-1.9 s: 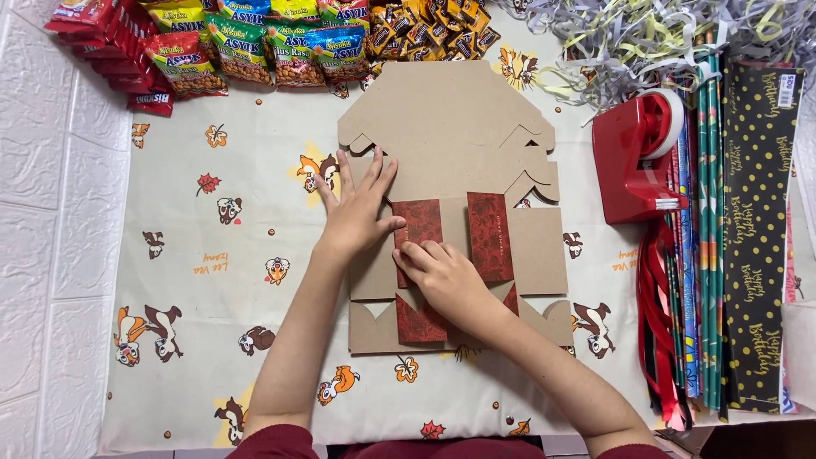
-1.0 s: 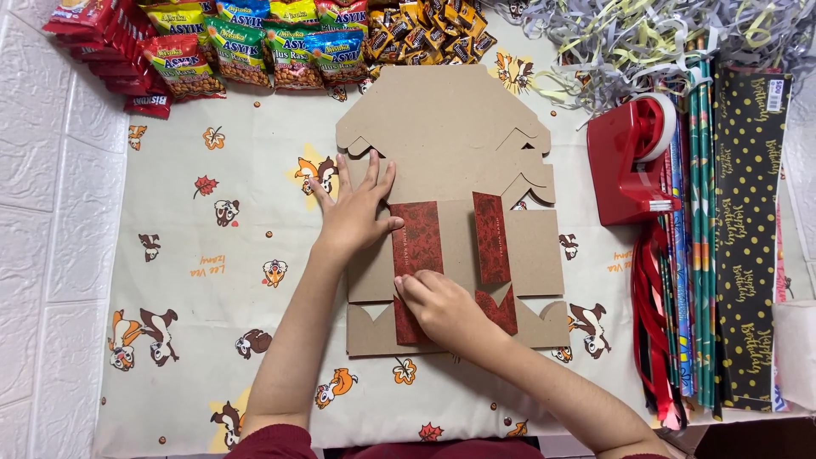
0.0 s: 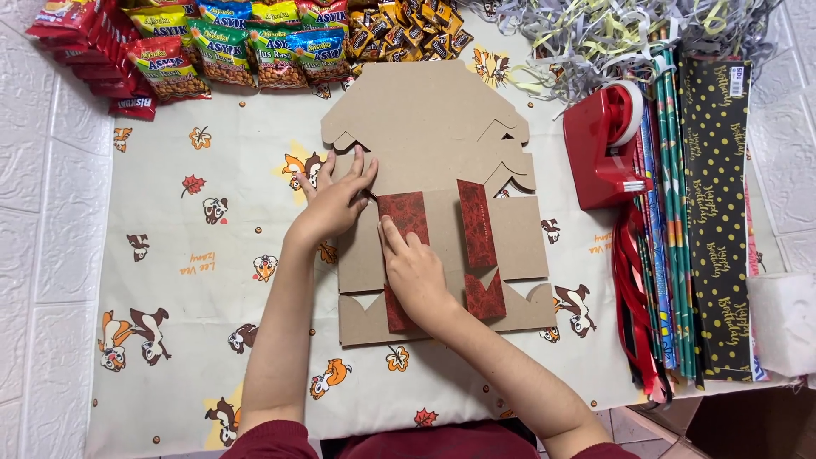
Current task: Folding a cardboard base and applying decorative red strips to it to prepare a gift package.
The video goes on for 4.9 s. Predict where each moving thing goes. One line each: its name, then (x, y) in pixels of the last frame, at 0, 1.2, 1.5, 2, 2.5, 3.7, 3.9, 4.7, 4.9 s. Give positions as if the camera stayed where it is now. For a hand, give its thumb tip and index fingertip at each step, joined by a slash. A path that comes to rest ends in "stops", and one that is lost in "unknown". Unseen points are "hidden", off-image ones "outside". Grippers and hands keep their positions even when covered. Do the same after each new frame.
left hand: (366, 203)/(375, 162) (376, 194)/(377, 162) (377, 193)/(378, 161) (377, 194)/(376, 161) (471, 237)/(486, 214) (473, 258)/(487, 214) (472, 258)/(487, 214) (474, 258)/(480, 218) (450, 216)/(463, 188)
right hand: (400, 256)/(383, 227) (398, 250)/(381, 213) (396, 271)/(388, 254) (420, 293)/(392, 272) (528, 169)/(525, 141) (503, 179)/(506, 157) (493, 201)/(494, 166) (495, 221)/(468, 180) (494, 226)/(467, 185)

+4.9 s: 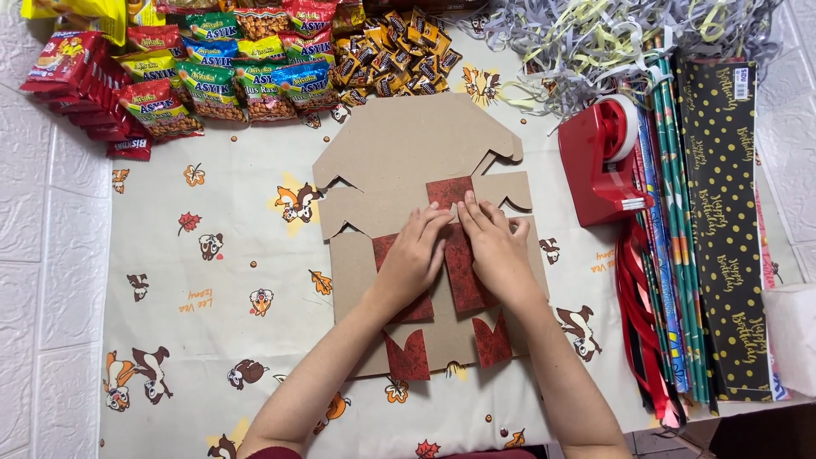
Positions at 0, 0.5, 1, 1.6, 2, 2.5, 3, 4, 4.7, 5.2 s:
left hand: (443, 243)/(454, 214) (447, 228)/(461, 191) (449, 231)/(462, 191) (448, 228)/(459, 190) (448, 228)/(459, 191) (450, 228)/(461, 191) (417, 228)/(413, 183) (332, 209)/(322, 199) (360, 208)/(385, 200) (382, 216)/(390, 204)
right hand: (490, 249)/(461, 208) (500, 238)/(467, 206) (501, 217)/(470, 186) (491, 228)/(473, 198) (492, 240)/(476, 209) (497, 249)/(479, 219) (442, 215)/(427, 184) (430, 217)/(417, 194) (429, 216)/(417, 194) (426, 222)/(407, 196)

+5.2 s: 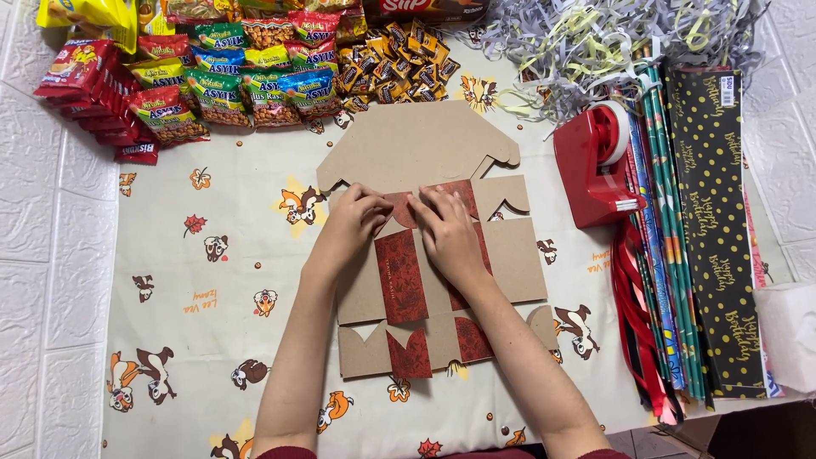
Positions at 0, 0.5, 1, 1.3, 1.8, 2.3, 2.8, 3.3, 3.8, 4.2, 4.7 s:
left hand: (383, 219)/(390, 207) (377, 208)/(386, 208) (379, 210)/(374, 190) (380, 206)/(374, 195) (378, 206)/(373, 193) (367, 205)/(359, 183) (379, 227)/(364, 205) (376, 227)/(355, 215) (432, 217)/(445, 194) (450, 219)/(462, 215) (452, 224)/(460, 209)
right hand: (426, 224)/(407, 199) (400, 246)/(388, 236) (388, 249)/(384, 234) (392, 251)/(397, 248) (394, 249)/(396, 248) (400, 244)/(400, 247) (410, 254)/(397, 242) (389, 242)/(385, 220) (405, 257)/(404, 264) (417, 265)/(414, 272) (512, 177)/(506, 150)

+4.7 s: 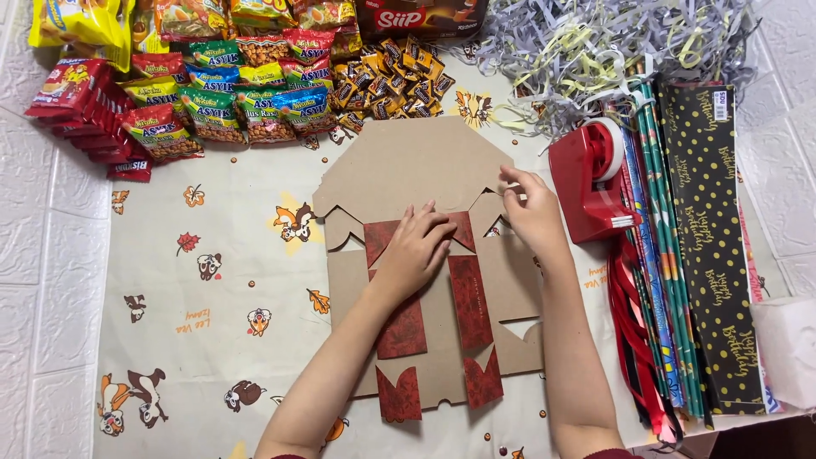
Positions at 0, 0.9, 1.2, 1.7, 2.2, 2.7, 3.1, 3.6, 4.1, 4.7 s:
left hand: (448, 242)/(455, 227) (452, 249)/(460, 218) (452, 248)/(457, 221) (443, 252)/(443, 226) (456, 256)/(438, 202) (456, 256)/(439, 204) (457, 256)/(440, 204) (461, 254)/(453, 209) (460, 251)/(452, 208) (447, 257)/(436, 202)
right hand: (507, 195)/(501, 168) (472, 207)/(474, 165) (466, 223)/(449, 170) (433, 212)/(445, 177) (470, 198)/(445, 179) (466, 200)/(448, 165) (466, 195)/(447, 144) (486, 218)/(454, 185) (487, 239)/(455, 202) (440, 198)/(429, 160)

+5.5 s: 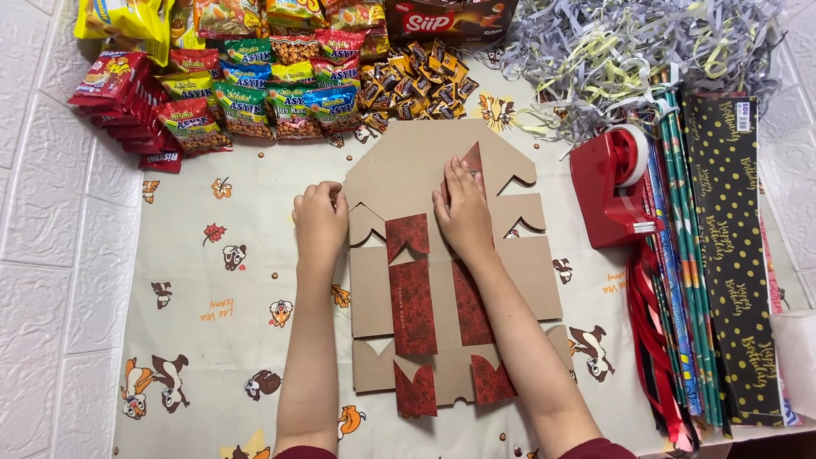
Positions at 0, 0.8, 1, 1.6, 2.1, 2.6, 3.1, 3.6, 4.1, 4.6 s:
left hand: (340, 198)/(339, 190) (419, 216)/(402, 173) (421, 216)/(401, 176) (418, 212)/(405, 174) (408, 202)/(394, 168) (406, 206)/(394, 170) (406, 209)/(400, 180) (405, 209)/(397, 180) (378, 225)/(390, 207) (393, 224)/(401, 203)
right hand: (434, 193)/(446, 165) (434, 196)/(441, 167) (437, 202)/(423, 169) (425, 212)/(402, 181) (434, 209)/(407, 174) (419, 200)/(392, 172) (399, 178)/(373, 166) (399, 178)/(373, 158) (395, 181)/(372, 157) (410, 201)/(383, 159)

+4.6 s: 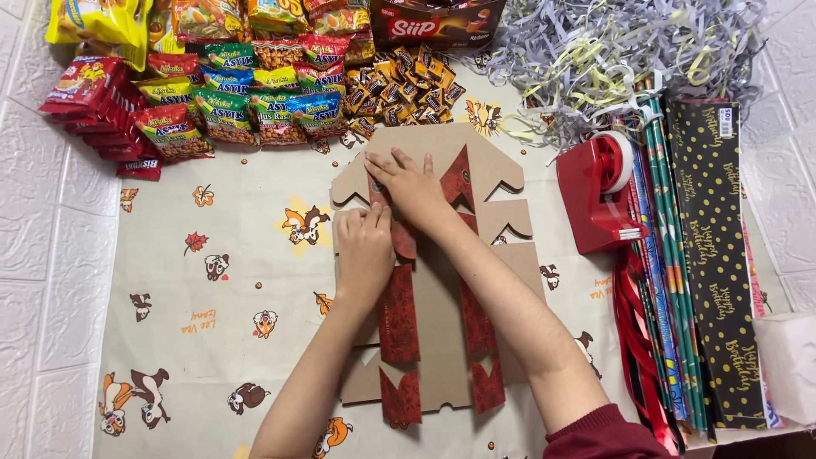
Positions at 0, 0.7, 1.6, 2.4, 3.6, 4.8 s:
cardboard box blank with red patterned flaps: (431, 263) (446, 266) (446, 266) (448, 267) (445, 270) (439, 273)
left hand: (380, 231)/(388, 210) (402, 246)/(405, 254) (403, 245)/(405, 234) (385, 211)/(392, 192) (425, 190)/(419, 156) (422, 166)/(415, 153)
right hand: (398, 207)/(370, 165) (413, 230)/(389, 220) (412, 204)/(383, 170) (490, 135)/(472, 124) (451, 154)/(445, 143) (474, 154)/(468, 166)

